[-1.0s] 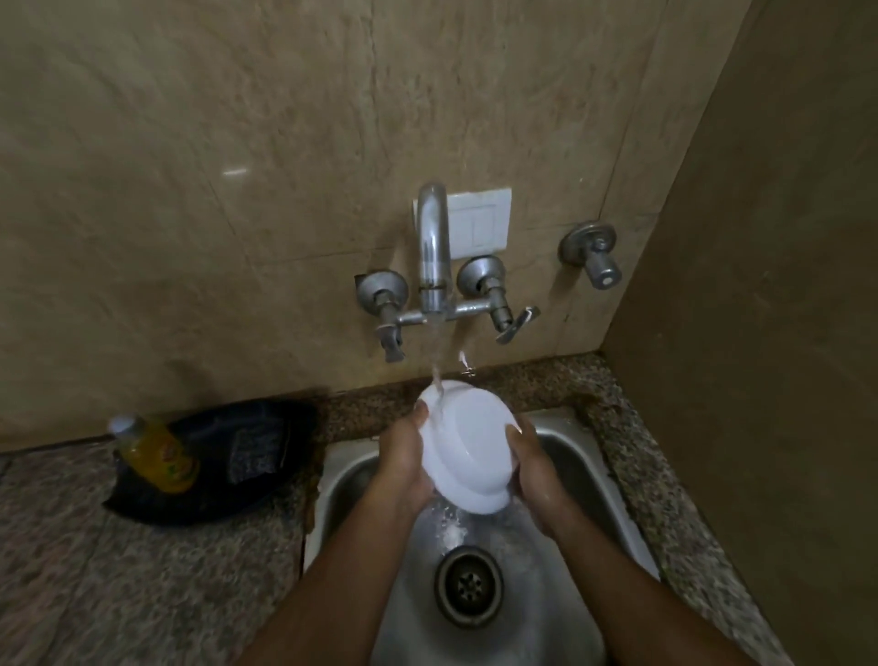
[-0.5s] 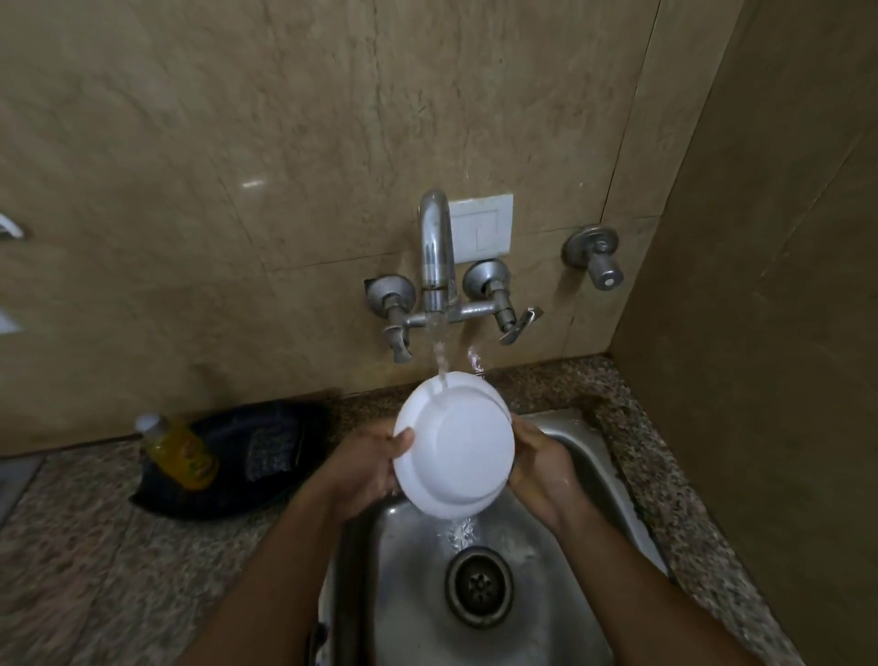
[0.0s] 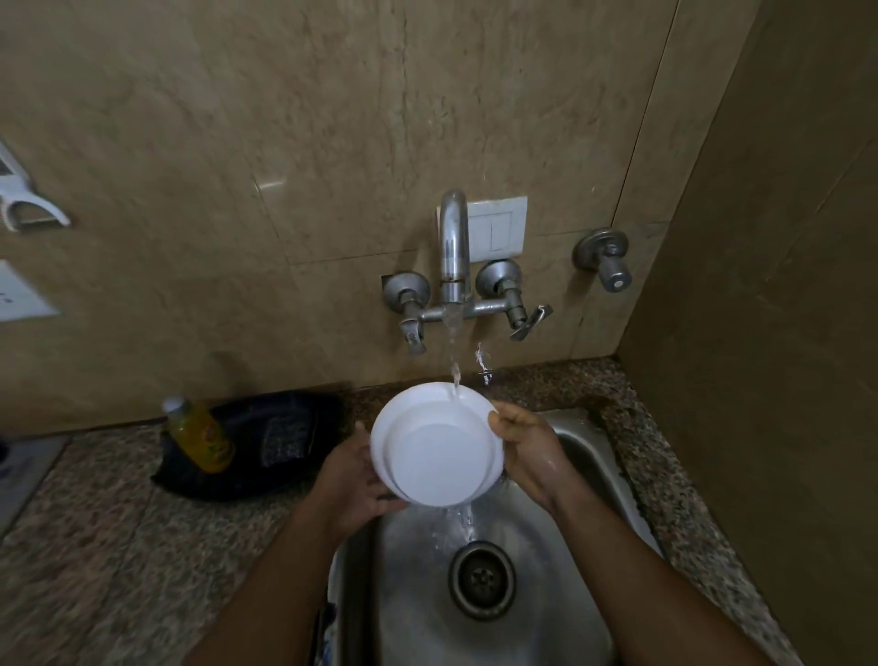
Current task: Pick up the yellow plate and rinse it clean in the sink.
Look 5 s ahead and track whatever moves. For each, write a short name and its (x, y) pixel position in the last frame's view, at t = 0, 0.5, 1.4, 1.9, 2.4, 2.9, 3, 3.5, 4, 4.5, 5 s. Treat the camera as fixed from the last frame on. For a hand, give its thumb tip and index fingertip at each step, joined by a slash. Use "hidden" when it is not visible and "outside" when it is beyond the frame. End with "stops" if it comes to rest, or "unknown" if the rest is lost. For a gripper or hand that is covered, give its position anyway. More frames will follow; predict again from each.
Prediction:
yellow-rimmed white plate with cartoon print: (438, 445) (472, 440) (482, 438) (452, 439) (434, 456) (427, 476) (427, 474) (418, 476) (422, 473) (416, 479) (174, 517)
left hand: (372, 421)/(399, 443) (427, 447)/(447, 431) (431, 434)/(442, 415) (396, 440)/(399, 413) (370, 466)/(377, 420) (361, 482)/(370, 437) (360, 484)/(371, 433) (353, 479)/(363, 436) (354, 474)/(364, 436) (352, 489)/(362, 453) (75, 580)/(91, 519)
right hand: (491, 417)/(475, 408) (514, 429)/(520, 396) (518, 318)/(523, 321) (527, 372)/(522, 342) (494, 446)/(479, 416) (490, 479)/(475, 439) (490, 477)/(477, 437) (482, 472)/(465, 433) (485, 473)/(465, 436) (482, 490)/(462, 447) (267, 510)/(239, 467)

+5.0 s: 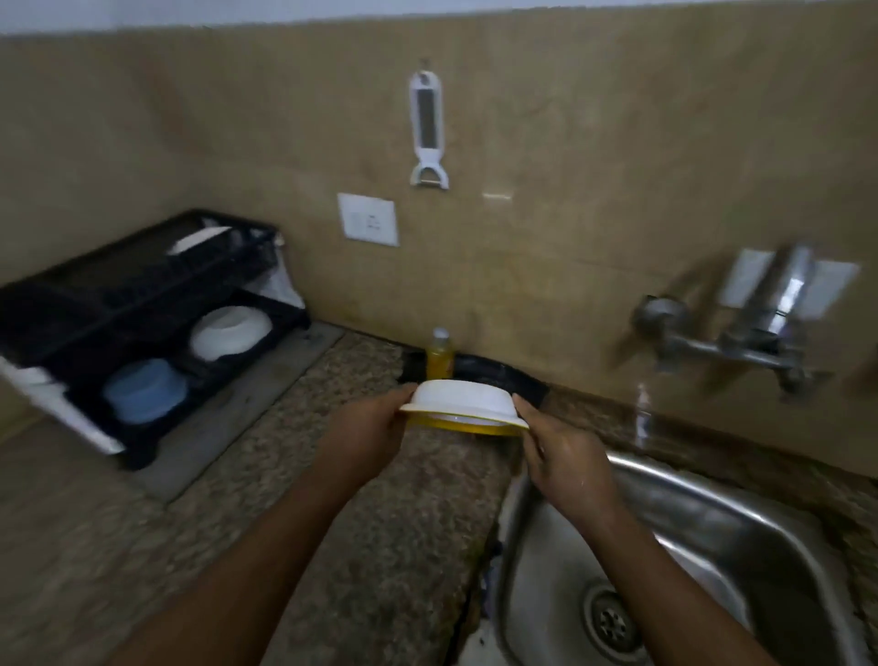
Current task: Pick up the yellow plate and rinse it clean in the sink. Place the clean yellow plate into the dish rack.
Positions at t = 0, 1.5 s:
yellow-rimmed white plate with cartoon print: (464, 406) (100, 260)
left hand: (407, 413)/(415, 382) (73, 320)/(47, 303)
right hand: (521, 436)/(514, 395) (140, 255)/(118, 233)

